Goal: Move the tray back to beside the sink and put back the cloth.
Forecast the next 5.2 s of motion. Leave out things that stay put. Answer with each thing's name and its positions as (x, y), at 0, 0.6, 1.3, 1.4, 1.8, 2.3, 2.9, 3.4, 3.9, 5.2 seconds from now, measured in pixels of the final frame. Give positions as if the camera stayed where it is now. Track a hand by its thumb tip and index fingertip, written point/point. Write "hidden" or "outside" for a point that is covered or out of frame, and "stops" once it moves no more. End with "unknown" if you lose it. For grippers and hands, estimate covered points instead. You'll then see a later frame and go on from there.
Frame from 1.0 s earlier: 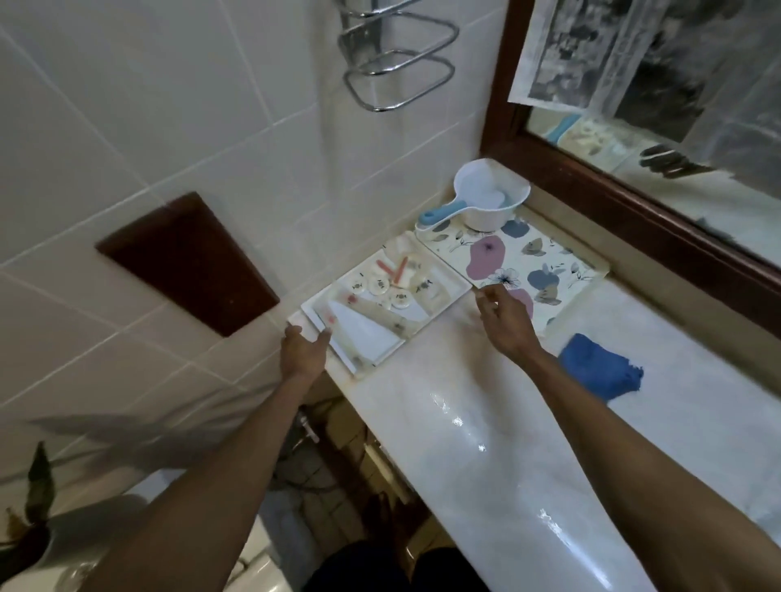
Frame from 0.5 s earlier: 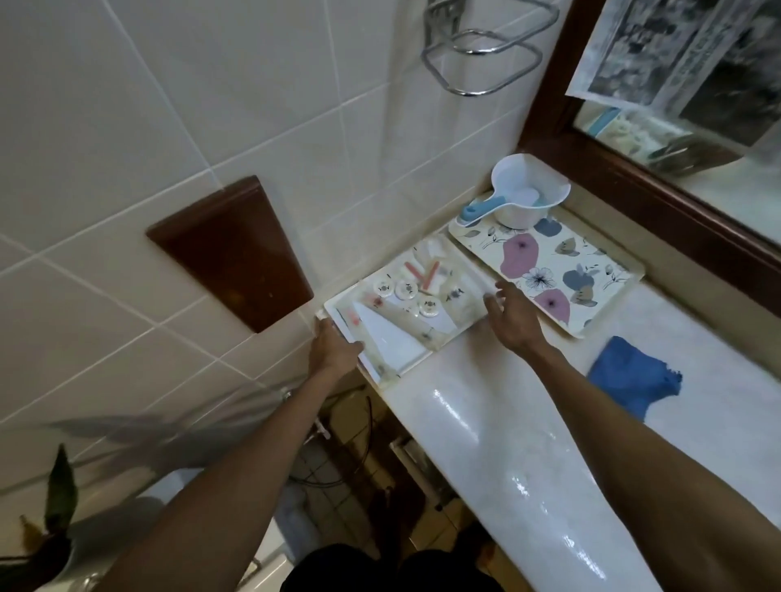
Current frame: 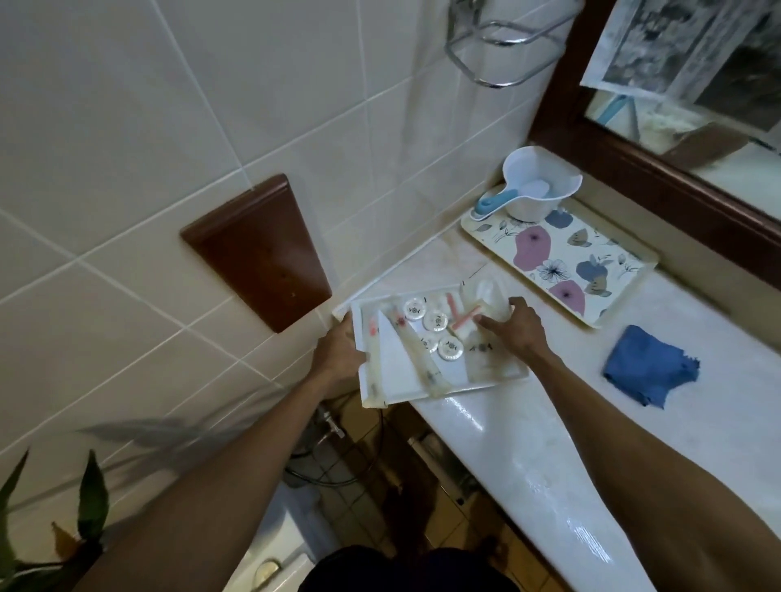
white tray of toiletries: (437, 344) (715, 483) outside outside outside outside outside outside outside outside
left hand: (369, 351)/(357, 307) (544, 399)/(543, 343) outside outside outside outside outside outside outside outside
right hand: (475, 317)/(508, 304) (731, 446)/outside outside outside outside outside outside outside outside outside

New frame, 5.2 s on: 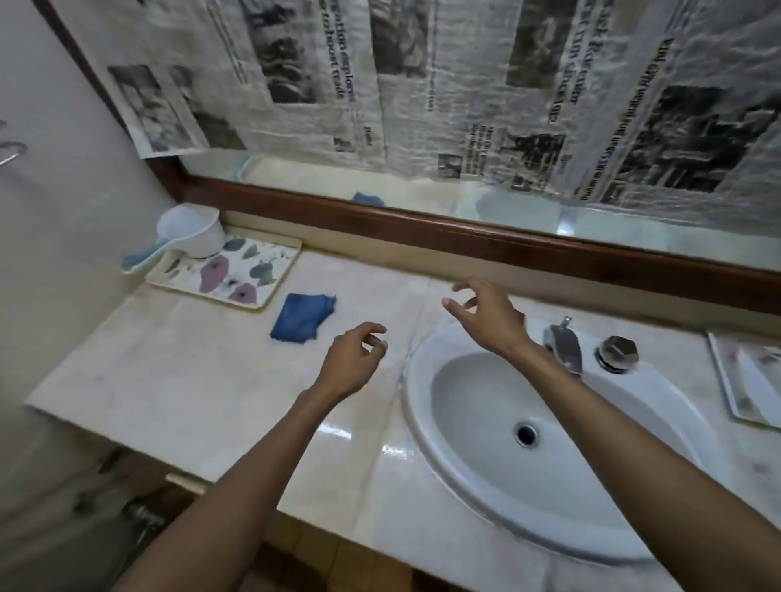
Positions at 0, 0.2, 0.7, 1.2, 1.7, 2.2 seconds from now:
blue cloth: (301, 316) (301, 316) (310, 314) (302, 296) (268, 286) (262, 284)
left hand: (382, 344)/(386, 334) (325, 340)/(321, 334) (301, 314)/(283, 309) (276, 279)/(285, 270) (240, 270)/(244, 256) (252, 280)/(254, 265)
right hand: (443, 300)/(452, 292) (382, 314)/(392, 306) (351, 314)/(364, 303) (339, 296)/(358, 285) (312, 292)/(337, 281) (313, 294)/(337, 282)

